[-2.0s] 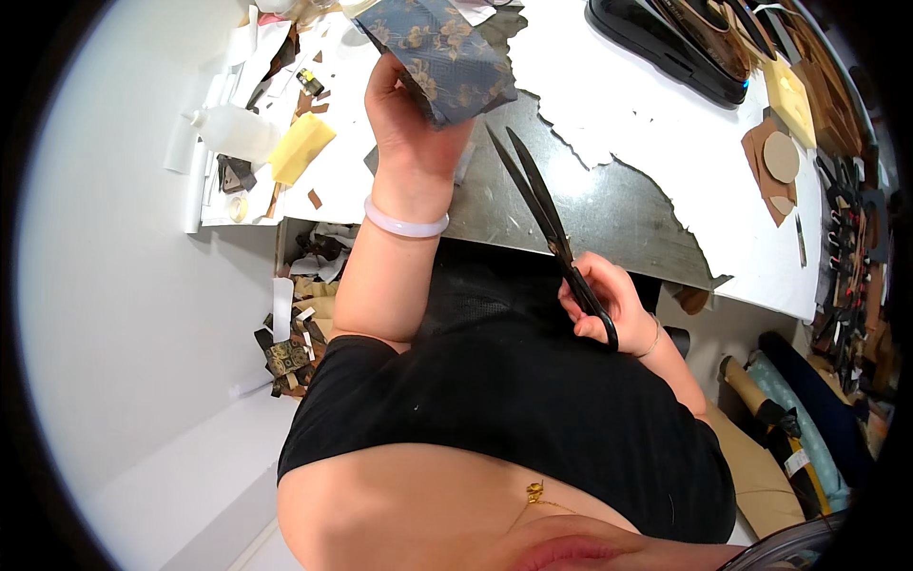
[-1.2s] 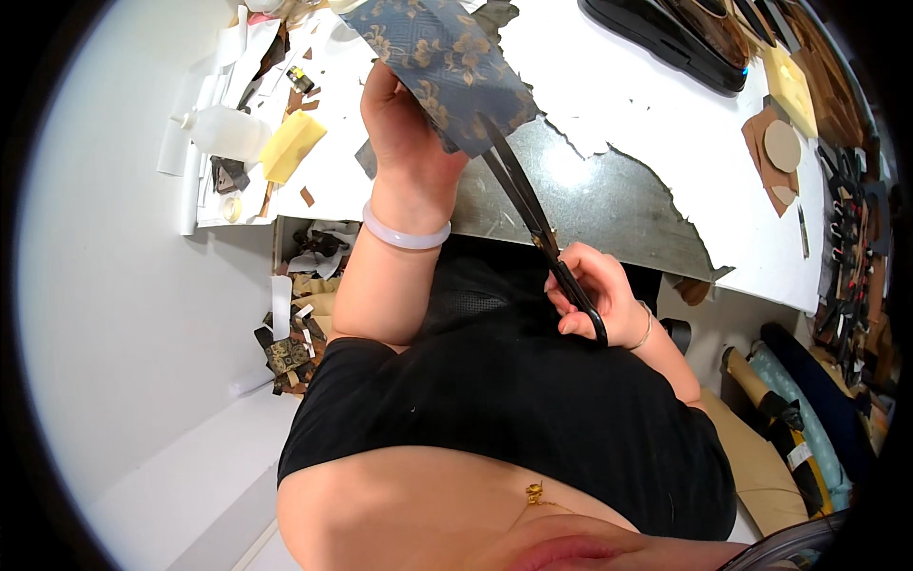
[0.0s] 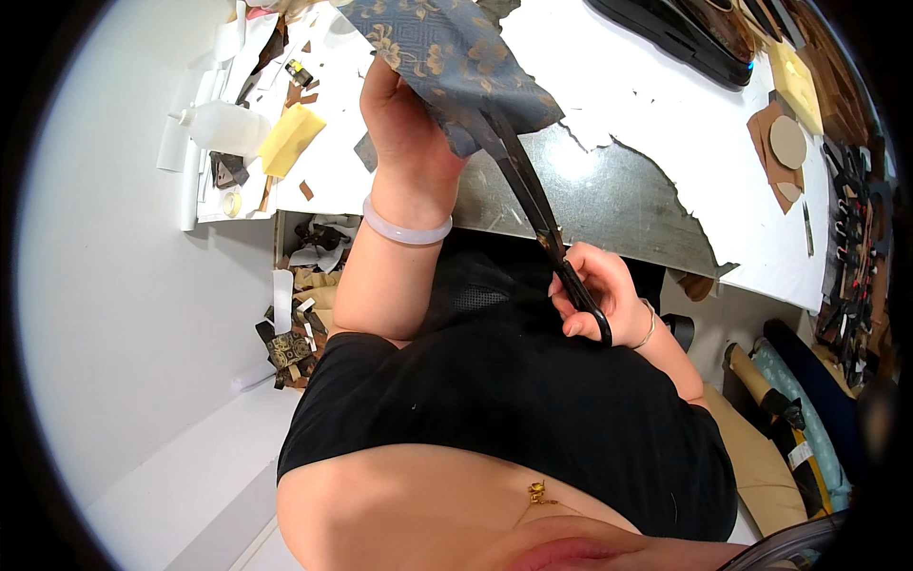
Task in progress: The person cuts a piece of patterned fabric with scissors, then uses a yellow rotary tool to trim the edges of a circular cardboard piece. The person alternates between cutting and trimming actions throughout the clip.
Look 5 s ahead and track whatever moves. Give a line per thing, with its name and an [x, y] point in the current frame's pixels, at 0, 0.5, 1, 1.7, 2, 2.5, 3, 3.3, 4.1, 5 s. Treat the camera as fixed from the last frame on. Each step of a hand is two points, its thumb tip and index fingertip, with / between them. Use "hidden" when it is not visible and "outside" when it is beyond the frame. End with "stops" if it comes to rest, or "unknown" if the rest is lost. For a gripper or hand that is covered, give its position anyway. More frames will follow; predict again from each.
round cardboard piece wrapped in blue floral fabric: [456, 69] [461, 78] [453, 84] [462, 88] [454, 90] [453, 91] [453, 91] [455, 95] [456, 103] [464, 106]
left hand: [386, 23]/outside [387, 27]/outside [391, 21]/outside [385, 26]/outside [379, 18]/outside [374, 25]/outside [374, 23]/outside [382, 15]/outside [355, 91]/outside [394, 97]/outside

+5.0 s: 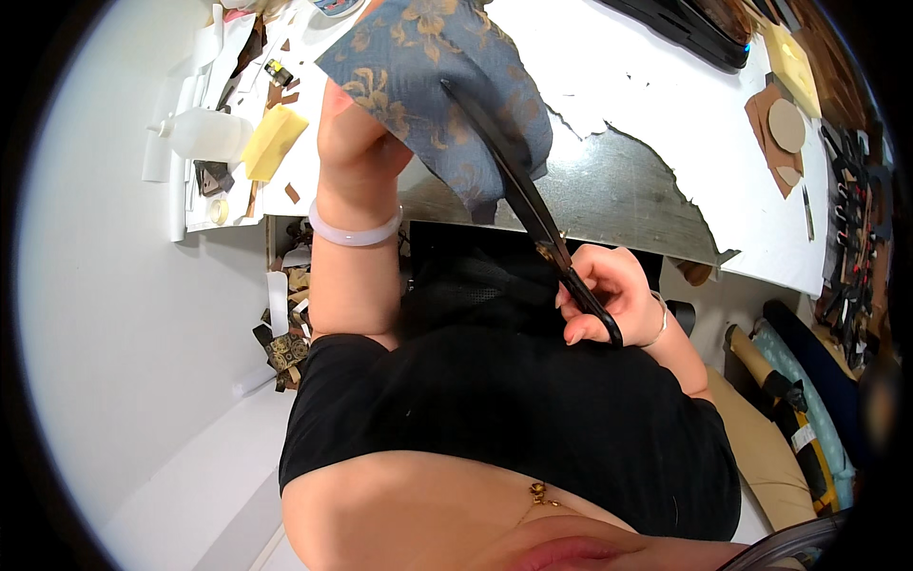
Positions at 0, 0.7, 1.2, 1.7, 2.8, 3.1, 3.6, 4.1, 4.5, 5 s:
black tailor scissors: [551, 246] [570, 262] [573, 259] [593, 263] [616, 286] [627, 293] [643, 280] [629, 76] [682, 66] [643, 168]
round cardboard piece wrapped in blue floral fabric: [449, 100] [466, 118] [469, 116] [470, 124] [512, 172] [517, 181] [516, 142] [510, 166] [539, 80] [421, 31]
left hand: [370, 95]/outside [417, 59]/[456, 6] [434, 75]/[464, 11] [435, 136]/[488, 25] [506, 207]/[560, 91] [510, 202]/[575, 115] [469, 162]/[551, 81] [513, 152]/[538, 109] [468, 91]/[499, 91] [383, 42]/outside
right hand: [563, 351]/[569, 301] [592, 379]/[583, 313] [591, 371]/[591, 314] [613, 368]/[619, 317] [644, 387]/[647, 333] [652, 382]/[660, 335] [679, 379]/[682, 332] [590, 165]/[607, 160] [615, 96]/[631, 108] [651, 281]/[631, 229]

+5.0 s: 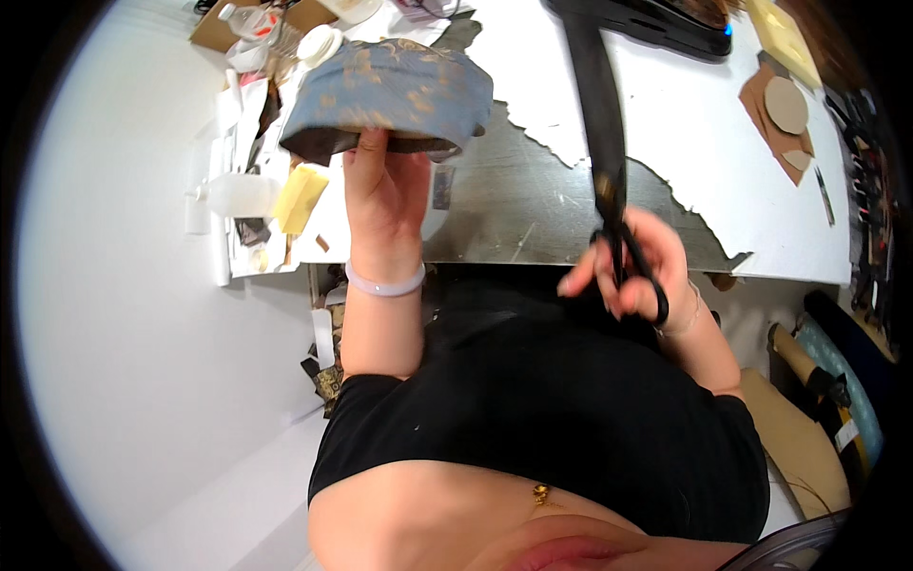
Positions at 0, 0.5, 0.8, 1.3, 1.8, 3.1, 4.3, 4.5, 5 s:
black tailor scissors: [609, 193] [523, 291] [525, 303] [524, 316] [524, 321] [533, 323] stops
round cardboard piece wrapped in blue floral fabric: [392, 103] [287, 176] [294, 206] [321, 221] [324, 227] [312, 235] [320, 238] [321, 238] [347, 239]
left hand: [359, 122]/[365, 75] [271, 168]/[282, 134] [276, 178]/[277, 148] [261, 160]/[279, 156] [275, 173]/[287, 158] [254, 213]/[264, 172] [272, 201]/[277, 192] [272, 201]/[280, 195] [306, 215]/[309, 188]
right hand: [623, 304]/[609, 254] [579, 396]/[568, 329] [581, 407]/[568, 339] [583, 420]/[566, 349] [585, 427]/[568, 348] [593, 429]/[583, 357] [583, 420]/[580, 360] [593, 428]/[583, 362] [597, 437]/[581, 364]

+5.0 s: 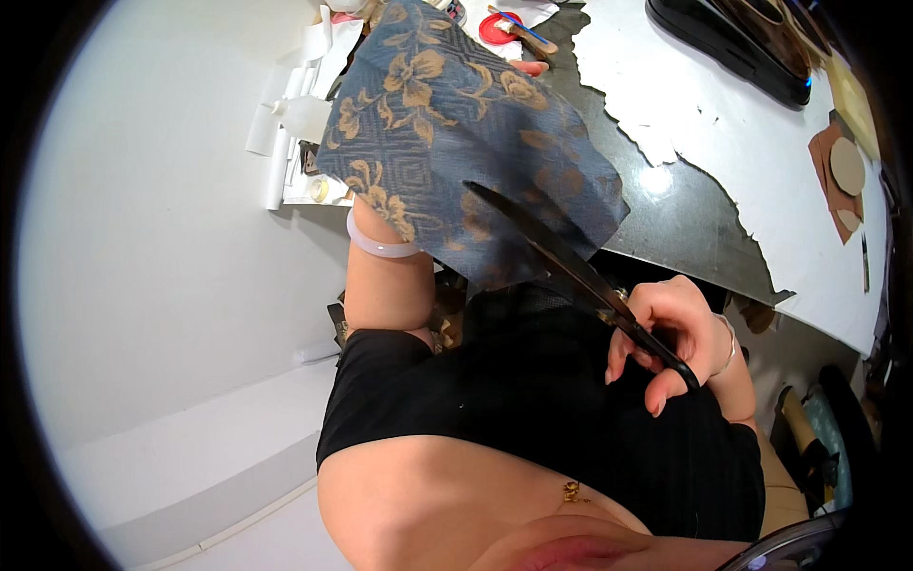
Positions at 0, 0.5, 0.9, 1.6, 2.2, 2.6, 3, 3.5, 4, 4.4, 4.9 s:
black tailor scissors: [606, 298] [606, 297] [607, 298] [609, 303] [623, 309] [622, 313] [618, 313] [627, 318] [651, 327] [648, 325] [659, 327]
round cardboard piece wrapped in blue floral fabric: [471, 151] [478, 148] [484, 151] [470, 154] [502, 168] [501, 175] [498, 175] [491, 186] [521, 202] [529, 202] [541, 193]
left hand: [436, 116]/[447, 93] [449, 85]/[465, 71] [453, 112]/[474, 80] [451, 113]/[450, 102] [481, 119]/[467, 110] [488, 119]/[474, 133] [469, 148]/[488, 87] [465, 162]/[488, 98] [504, 199]/[532, 128] [510, 206]/[537, 136] [484, 199]/[517, 149]
right hand: [642, 421]/[641, 346] [644, 421]/[642, 345] [645, 423]/[644, 347] [636, 413]/[645, 353] [657, 431]/[653, 355] [654, 433]/[651, 356] [643, 421]/[645, 360] [643, 419]/[655, 366] [672, 444]/[674, 370] [665, 439]/[672, 369] [663, 423]/[679, 371]

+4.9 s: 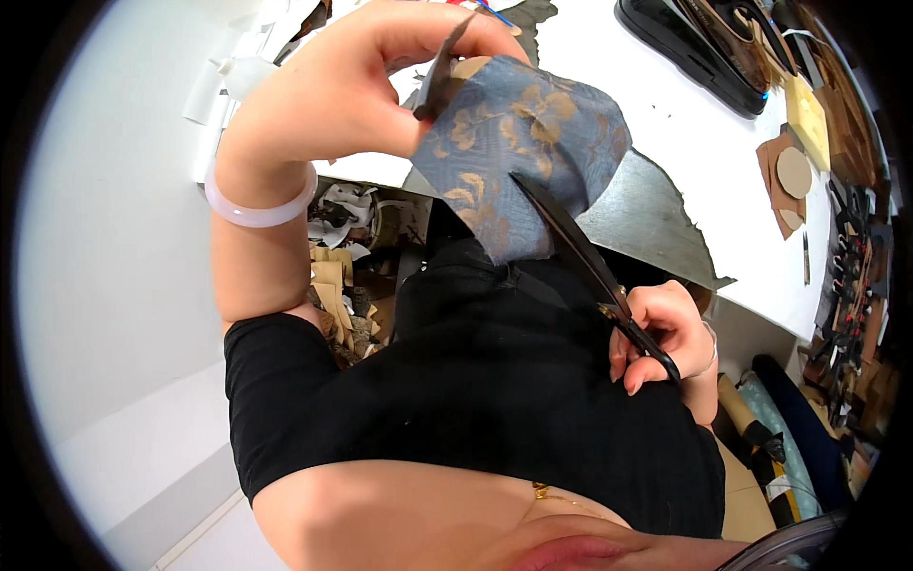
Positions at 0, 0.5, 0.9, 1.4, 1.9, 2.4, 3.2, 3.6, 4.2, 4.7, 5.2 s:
black tailor scissors: [613, 303] [619, 303] [615, 302] [613, 295] [612, 290] [608, 258] [632, 240] [663, 127] [777, 182] [788, 212] [713, 156]
round cardboard piece wrapped in blue floral fabric: [519, 151] [519, 150] [526, 156] [528, 156] [527, 147] [506, 114] [500, 129] [556, 180] [683, 197] [695, 211] [600, 174]
narrow blue fabric strip: hidden hidden hidden hidden hidden hidden hidden hidden hidden [451, 175] [384, 54]
left hand: [457, 152]/[499, 105] [480, 172]/[496, 123] [488, 180]/[501, 130] [495, 177]/[510, 134] [479, 161]/[525, 118] [450, 131]/[497, 88] [503, 131]/[514, 99] [569, 170]/[562, 142] [507, 248]/[497, 223] [421, 160]/[422, 148] [583, 195]/[581, 148]
right hand: [624, 398]/[634, 346] [659, 417]/[640, 350] [661, 418]/[637, 346] [644, 408]/[634, 346] [631, 392]/[638, 344] [642, 348]/[644, 321] [630, 328]/[643, 298] [604, 179]/[616, 177] [729, 205]/[737, 196] [732, 221]/[739, 223] [639, 189]/[662, 183]

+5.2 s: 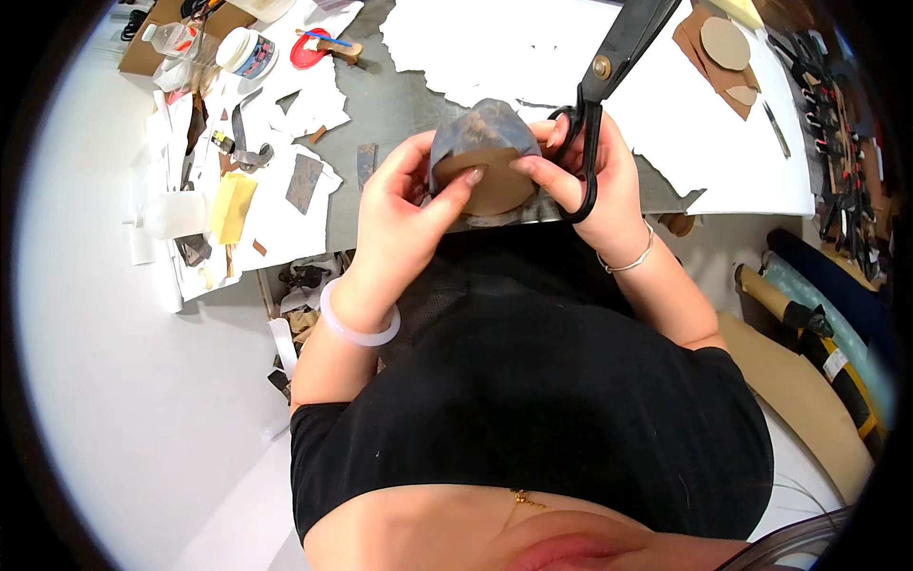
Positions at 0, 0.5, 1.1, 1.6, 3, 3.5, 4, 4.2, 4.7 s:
black tailor scissors: [599, 79] [631, 70] [624, 73] stops
round cardboard piece wrapped in blue floral fabric: [485, 160] [425, 190] [449, 207] [453, 169] [430, 176] [458, 162] [457, 159] [462, 165] [474, 165]
left hand: [478, 190]/[458, 140] [399, 213]/[394, 161] [404, 224]/[428, 151] [431, 196]/[415, 115] [385, 160]/[427, 137] [423, 182]/[421, 127] [424, 177]/[395, 123] [410, 159]/[390, 114] [445, 181]/[403, 115]
right hand: [531, 157]/[559, 135] [648, 126]/[665, 105] [638, 127]/[649, 96] [493, 199]/[486, 161] [477, 200]/[463, 159] [497, 183]/[489, 138] [483, 184]/[498, 107] [483, 175]/[488, 116] [501, 176]/[500, 118]

